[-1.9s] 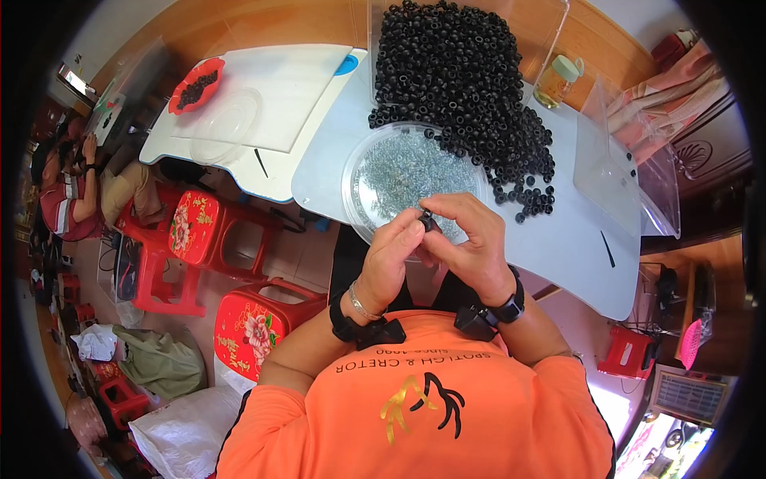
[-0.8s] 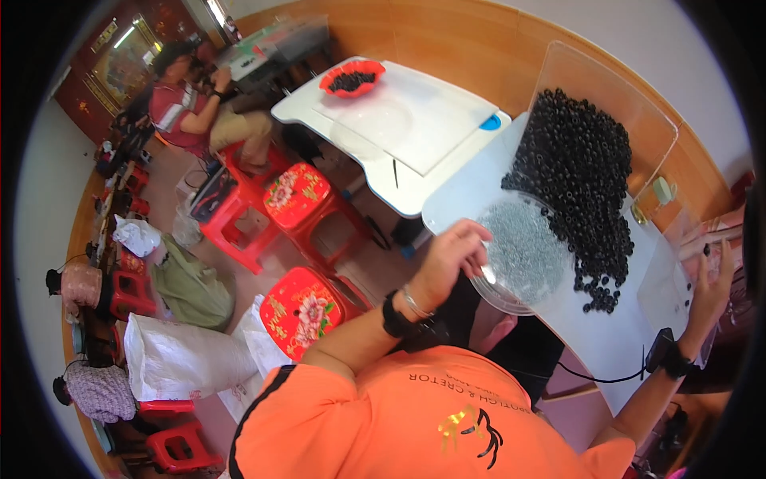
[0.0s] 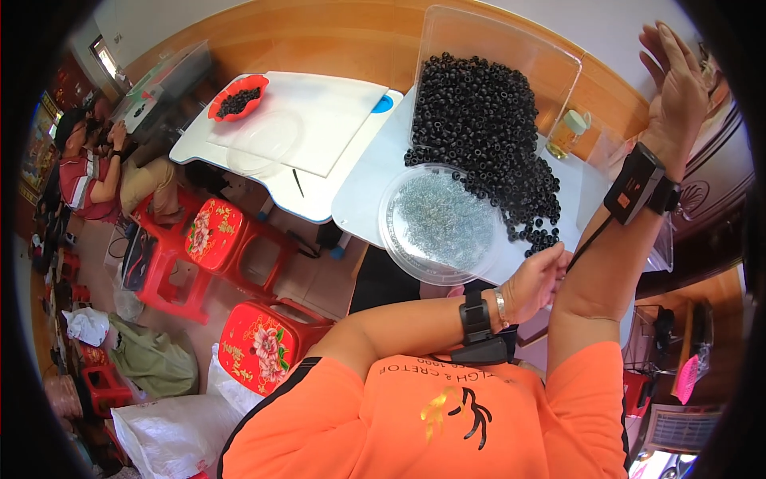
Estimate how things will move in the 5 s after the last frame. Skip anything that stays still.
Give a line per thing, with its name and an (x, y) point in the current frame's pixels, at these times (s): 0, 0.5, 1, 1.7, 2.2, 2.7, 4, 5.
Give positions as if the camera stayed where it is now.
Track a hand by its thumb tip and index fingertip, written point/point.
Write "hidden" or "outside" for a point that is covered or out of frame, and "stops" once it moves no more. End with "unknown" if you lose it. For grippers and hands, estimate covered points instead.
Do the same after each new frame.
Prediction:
black plastic ring piece: hidden hidden (456, 176) (457, 224) (455, 237) (454, 247) (405, 233) (438, 224)
left hand: (561, 247)/(584, 262) (554, 307)/(559, 322) (400, 236)/(421, 245) (433, 232)/(448, 233) (442, 230)/(464, 233) (443, 241)/(455, 243) (399, 232)/(407, 232) (431, 221)/(441, 220)
right hand: (667, 35)/(658, 24) (632, 79)/(628, 72) (466, 179)/(465, 174) (464, 233)/(462, 215) (456, 247)/(460, 229) (456, 253)/(455, 237) (448, 248)/(455, 245) (450, 214)/(445, 210)

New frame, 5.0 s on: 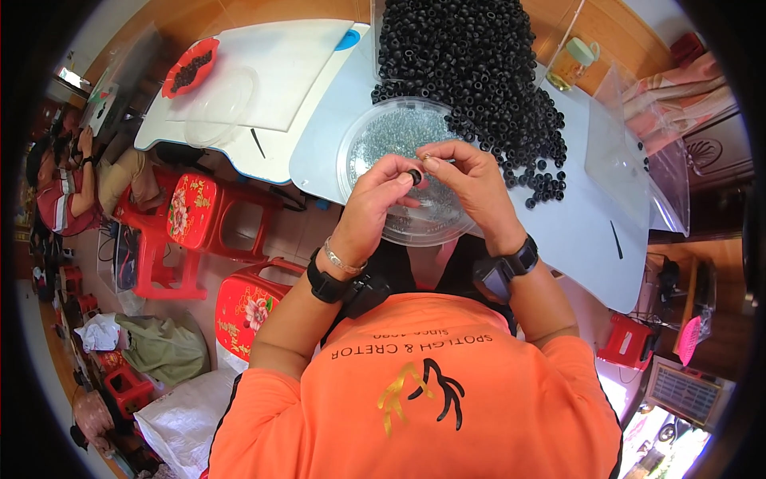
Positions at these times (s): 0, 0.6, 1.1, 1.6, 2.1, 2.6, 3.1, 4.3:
black plastic ring piece: (414, 176) (417, 200) (417, 203) (412, 199) (408, 201) (400, 205) stops
tiny metal spring: (421, 160) (423, 182) (426, 188) hidden hidden hidden hidden hidden
left hand: (405, 173)/(419, 170) (407, 196)/(422, 200) (407, 198)/(423, 203) (395, 188)/(421, 183) (397, 195)/(413, 205) (387, 202)/(405, 205) (376, 199)/(395, 203) (383, 195)/(400, 203)
right hand: (429, 161)/(424, 157) (429, 182)/(417, 176) (439, 183)/(431, 184) (420, 213)/(416, 187) (494, 176)/(491, 165) (483, 146)/(480, 130) (485, 122)/(479, 118) (459, 120)/(454, 119)

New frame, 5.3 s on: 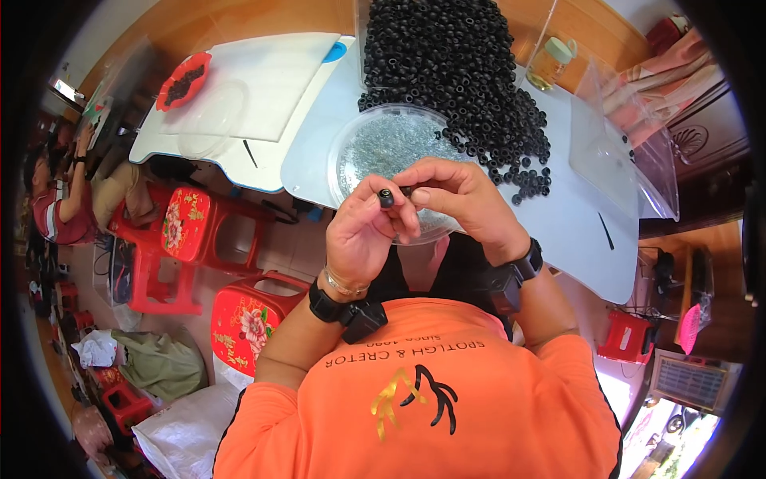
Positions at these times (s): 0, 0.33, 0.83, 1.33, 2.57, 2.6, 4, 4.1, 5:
black plastic ring piece: (385, 198) (391, 192) (397, 185) (400, 184) (410, 220) (409, 220) hidden hidden hidden
black plastic ring piece: hidden hidden hidden hidden hidden hidden (445, 181) (427, 188) (354, 190)
left hand: (370, 193)/(394, 198) (375, 189)/(399, 190) (386, 187)/(403, 183) (392, 191)/(404, 186) (396, 213)/(414, 228) (396, 213)/(414, 230) (423, 187)/(436, 185) (428, 189)/(440, 186) (344, 188)/(359, 191)
right hand: (416, 192)/(398, 181) (416, 172)/(403, 173) (414, 171)/(405, 170) (413, 191)/(410, 174) (421, 225)/(426, 214) (420, 226)/(426, 216) (456, 190)/(448, 163) (443, 204)/(434, 180) (415, 179)/(411, 171)

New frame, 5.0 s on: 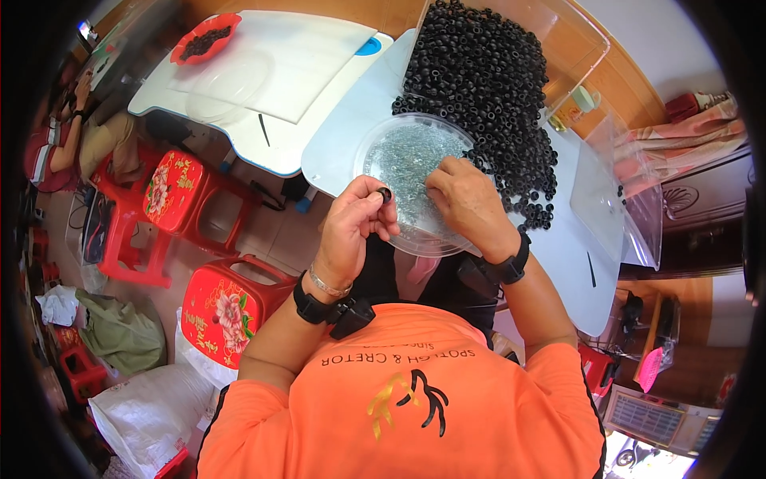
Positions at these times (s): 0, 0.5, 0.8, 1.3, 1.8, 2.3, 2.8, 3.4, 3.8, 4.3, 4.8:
black plastic ring piece: (383, 194) (399, 195) (436, 199) (438, 194) (434, 195) (430, 205) (403, 205) stops
left hand: (374, 190)/(387, 196) (388, 192)/(400, 196) (431, 202)/(438, 193) (430, 190)/(440, 196) (423, 190)/(438, 199) (416, 195)/(436, 199) (394, 197)/(407, 210) stops
right hand: (436, 194)/(434, 186) (455, 182)/(452, 173) (454, 174)/(452, 168) (450, 185)/(440, 186) (443, 197)/(444, 191) (437, 219)/(432, 195) (554, 198)/(549, 194) (532, 197)/(530, 190) (530, 186)/(529, 182) (481, 152)/(473, 146) (515, 163)/(511, 162)

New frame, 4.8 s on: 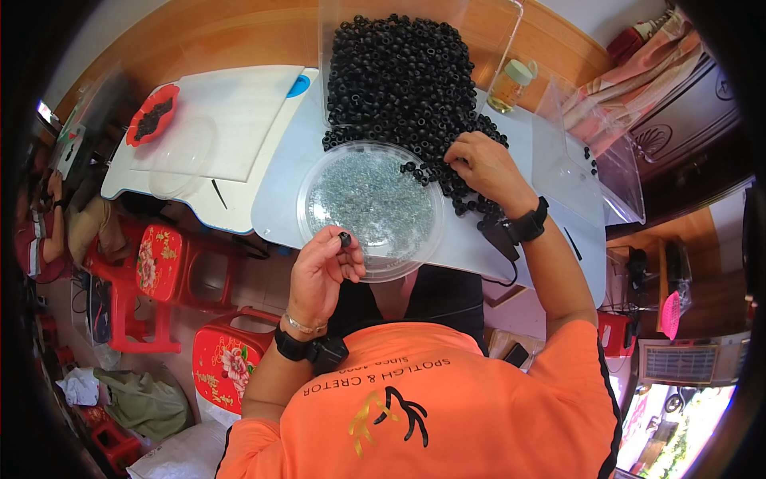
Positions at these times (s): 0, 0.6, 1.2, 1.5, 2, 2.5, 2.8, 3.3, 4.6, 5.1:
black plastic ring piece: (345, 238) (351, 238) (366, 229) (367, 230) (358, 236) (376, 240) (373, 240) (372, 237) (394, 247) (397, 247)
small black plastic insert: hidden hidden (384, 223) (383, 212) (373, 229) (380, 217) (379, 223) (375, 229) (394, 238) (397, 237)
left hand: (333, 235)/(348, 243) (338, 237)/(355, 242) (354, 229)/(373, 231) (355, 232)/(373, 233) (344, 236)/(363, 236) (364, 240)/(382, 240) (361, 239)/(379, 241) (361, 237)/(375, 238) (383, 244)/(405, 254) (382, 244)/(404, 255)
right hand: (458, 163)/(454, 162) (431, 157)/(424, 152) (393, 222)/(379, 218) (390, 211)/(378, 207) (382, 231)/(373, 226) (389, 220)/(375, 211) (388, 222)/(376, 216) (386, 232)/(376, 220) (393, 262)/(395, 229) (392, 261)/(397, 228)

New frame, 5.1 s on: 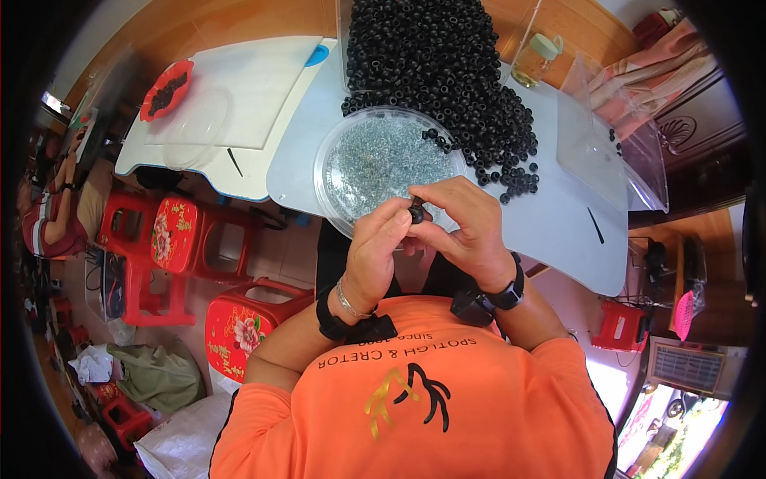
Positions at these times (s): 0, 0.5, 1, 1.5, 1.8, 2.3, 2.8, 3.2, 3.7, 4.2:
black plastic ring piece: (416, 213) (414, 212) (412, 214) (424, 209) (631, 105) hidden hidden hidden hidden hidden
black plastic ring piece: hidden hidden hidden hidden hidden hidden (429, 206) (416, 215) (412, 219) (349, 201)
left hand: (400, 210)/(423, 222) (400, 208)/(423, 214) (395, 211)/(415, 210) (410, 203)/(429, 204) (373, 193)/(392, 189) (388, 206)/(406, 204) (417, 201)/(431, 198) (398, 209)/(425, 208) (400, 218)/(420, 214) (340, 204)/(358, 205)
right hand: (410, 228)/(416, 192) (413, 223)/(414, 191) (409, 223)/(413, 197) (435, 209)/(439, 185) (627, 108)/(642, 94) (485, 141)/(492, 139) (430, 216)/(424, 193) (409, 225)/(414, 200) (411, 228)/(403, 206) (416, 204)/(411, 189)

